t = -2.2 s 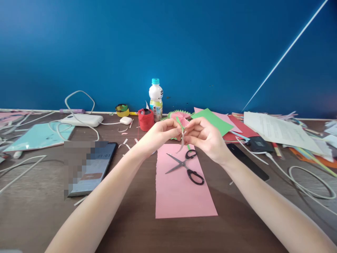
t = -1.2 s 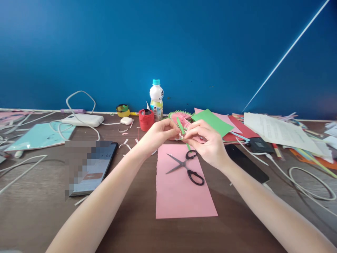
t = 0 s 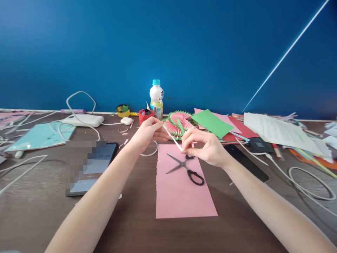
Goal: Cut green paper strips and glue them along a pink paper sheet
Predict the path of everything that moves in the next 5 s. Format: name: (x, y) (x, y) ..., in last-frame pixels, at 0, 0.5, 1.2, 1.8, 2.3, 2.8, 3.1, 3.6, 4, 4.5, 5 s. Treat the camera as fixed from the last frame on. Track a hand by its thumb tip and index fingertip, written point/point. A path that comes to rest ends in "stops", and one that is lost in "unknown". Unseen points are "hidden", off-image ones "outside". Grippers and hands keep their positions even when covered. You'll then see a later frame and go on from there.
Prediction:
green paper strip: (182, 129) (182, 130) (184, 134) (186, 134) (179, 131) (182, 129) (185, 127) (185, 127) (186, 123) (186, 124) (187, 120)
white-backed tape strip: (177, 143) (176, 145) (191, 122) (193, 115) (193, 117) (189, 130) stops
white-backed tape strip: (167, 130) (160, 128) (150, 115) (170, 119) (173, 120) (177, 116) (178, 117) stops
left hand: (164, 123)/(161, 125) (155, 120)/(155, 122) (155, 119)/(145, 113) (182, 138)/(170, 120) (183, 142)/(172, 121) (185, 142)/(175, 118) (186, 144)/(177, 118) (187, 145)/(178, 119) (187, 144)/(179, 119) stops
right hand: (182, 151)/(186, 154) (182, 153)/(186, 155) (190, 140)/(186, 125) (186, 134)/(198, 115) (193, 126)/(201, 115) (189, 134)/(196, 121) (186, 140)/(195, 121) (185, 140)/(194, 122) (185, 140)/(193, 122) (183, 141)/(193, 122) (185, 136)/(192, 121)

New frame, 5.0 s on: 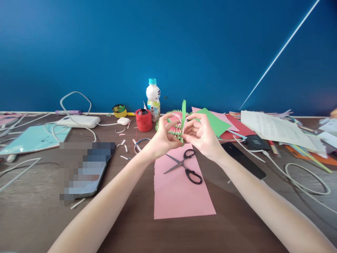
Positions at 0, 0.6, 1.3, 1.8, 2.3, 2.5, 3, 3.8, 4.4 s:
green paper strip: (183, 119) (184, 128) (186, 135) (187, 135) (188, 134) (187, 133) (188, 135) (186, 140) (188, 134)
white-backed tape strip: (184, 130) (184, 133) (187, 136) (187, 135) (188, 136) (188, 137) (187, 140) (186, 144) (185, 148)
white-backed tape strip: (175, 117) (176, 118) (181, 120) (181, 120) (182, 121) (181, 120) (183, 121) (179, 122) (180, 124)
left hand: (184, 145)/(177, 118) (184, 146)/(179, 119) (186, 150)/(183, 123) (186, 150)/(183, 123) (189, 148)/(180, 123) (190, 145)/(179, 122) (189, 147)/(180, 123) (187, 144)/(177, 121) (189, 147)/(177, 125)
right hand: (182, 136)/(188, 120) (184, 133)/(192, 119) (189, 127)/(195, 124) (189, 127)/(194, 124) (190, 126)/(195, 121) (187, 127)/(193, 121) (189, 127)/(196, 120) (187, 130)/(192, 122) (188, 129)/(198, 114)

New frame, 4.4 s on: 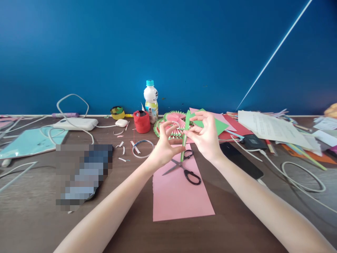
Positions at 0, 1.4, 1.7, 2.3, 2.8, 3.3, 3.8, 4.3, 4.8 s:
green paper strip: (185, 136) (177, 148) (177, 148) (176, 149) (176, 149) (175, 149) (175, 150) (174, 152) (175, 154)
white-backed tape strip: (183, 150) (181, 160) (181, 160) (181, 161) (180, 161) (180, 161) (179, 163) (177, 166) (177, 168)
white-backed tape strip: (177, 125) (173, 136) (172, 137) (172, 138) (171, 139) (171, 139) (171, 140) (170, 142) (171, 142)
left hand: (187, 148)/(175, 127) (173, 125)/(171, 129) (172, 126)/(171, 130) (171, 126)/(169, 130) (170, 127)/(169, 130) (171, 126)/(169, 132) stops
right hand: (185, 131)/(195, 116) (178, 143)/(170, 124) (177, 143)/(169, 125) (177, 145)/(168, 125) (177, 147)/(167, 127) (176, 148)/(173, 132) (175, 149)/(172, 129) (174, 152)/(172, 128) (174, 153)/(172, 127)

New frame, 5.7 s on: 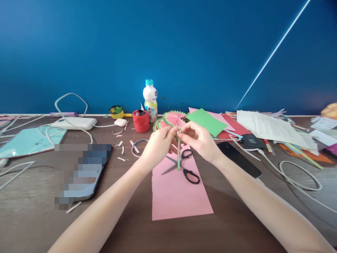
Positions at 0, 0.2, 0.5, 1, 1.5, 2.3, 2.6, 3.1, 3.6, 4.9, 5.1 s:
green paper strip: (179, 150) (177, 150) (177, 147) (179, 146) (180, 146) (181, 148) (180, 143) (175, 138) (179, 140) (180, 143) (180, 144)
white-backed tape strip: (179, 161) (177, 161) (172, 157) (174, 157) (174, 158) (176, 163) (174, 161) hidden hidden (180, 145) (180, 145)
white-backed tape strip: (179, 144) (181, 144) (181, 141) (182, 140) (183, 139) (186, 137) (185, 134) (178, 137) hidden hidden hidden
left hand: (179, 127)/(179, 140) (181, 128)/(181, 138) (183, 143)/(183, 142) (183, 143)/(182, 148) (185, 146)/(182, 149) (186, 146)/(183, 152) (181, 145)/(181, 149) (162, 139)/(164, 143) (177, 142)/(173, 146) (178, 139)/(181, 143) (177, 140)/(180, 144)
right hand: (176, 136)/(182, 136) (179, 133)/(184, 135) (182, 129)/(187, 132) (182, 129)/(186, 132) (183, 128)/(188, 132) (189, 123)/(191, 127) (190, 121)/(191, 126) (185, 135)/(186, 139) (181, 139)/(180, 142) (181, 141)/(180, 145) (181, 141)/(180, 145)

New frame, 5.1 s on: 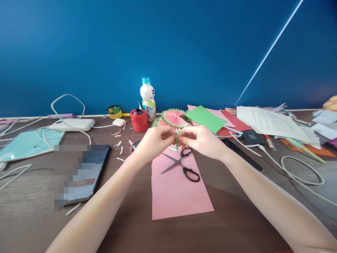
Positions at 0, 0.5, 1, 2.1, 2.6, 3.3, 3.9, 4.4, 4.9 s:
green paper strip: (177, 142) (184, 122) (182, 132) (178, 138) (178, 144) (179, 145) (180, 142) (180, 142) (173, 136)
white-backed tape strip: (177, 143) (138, 133) hidden hidden hidden hidden hidden hidden hidden
white-backed tape strip: hidden (186, 121) (190, 125) hidden hidden hidden hidden hidden (148, 131)
left hand: (175, 138)/(177, 142) (133, 129)/(135, 131) (154, 125)/(156, 129) (173, 142)/(174, 148) (172, 147)/(172, 151) (175, 144)/(175, 147) (177, 142)/(177, 148) (174, 143)/(178, 148) (139, 132)/(138, 135)
right hand: (179, 140)/(178, 144) (193, 119)/(195, 122) (198, 118)/(200, 121) (183, 136)/(179, 138) (181, 145)/(177, 150) (181, 148)/(179, 151) (183, 146)/(181, 150) (184, 146)/(181, 149) (186, 142)/(186, 145)

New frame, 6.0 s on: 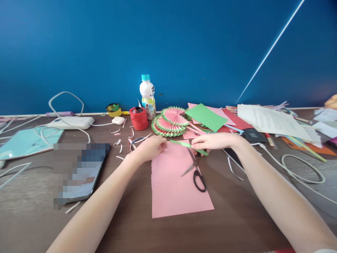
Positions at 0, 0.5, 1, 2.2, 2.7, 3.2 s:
green paper strip: (189, 145) (200, 132) (197, 140) (176, 153) (178, 180) (172, 154)
black-handled scissors: (195, 163) (206, 159) (206, 153) (195, 154) (197, 150) (211, 151)
pink paper sheet with a torn edge: (179, 176) (180, 178) (176, 188) (181, 189) (173, 192) (168, 169)
left hand: (160, 149)/(164, 150) (167, 166)/(178, 150) (165, 173)/(160, 160) (171, 151)/(168, 157) (163, 168)/(161, 168) (159, 152)/(154, 152)
right hand: (191, 148)/(191, 153) (197, 131)/(199, 141) (192, 137)/(192, 148) (184, 152)/(179, 154) (195, 154)/(205, 152) (213, 157)/(212, 150)

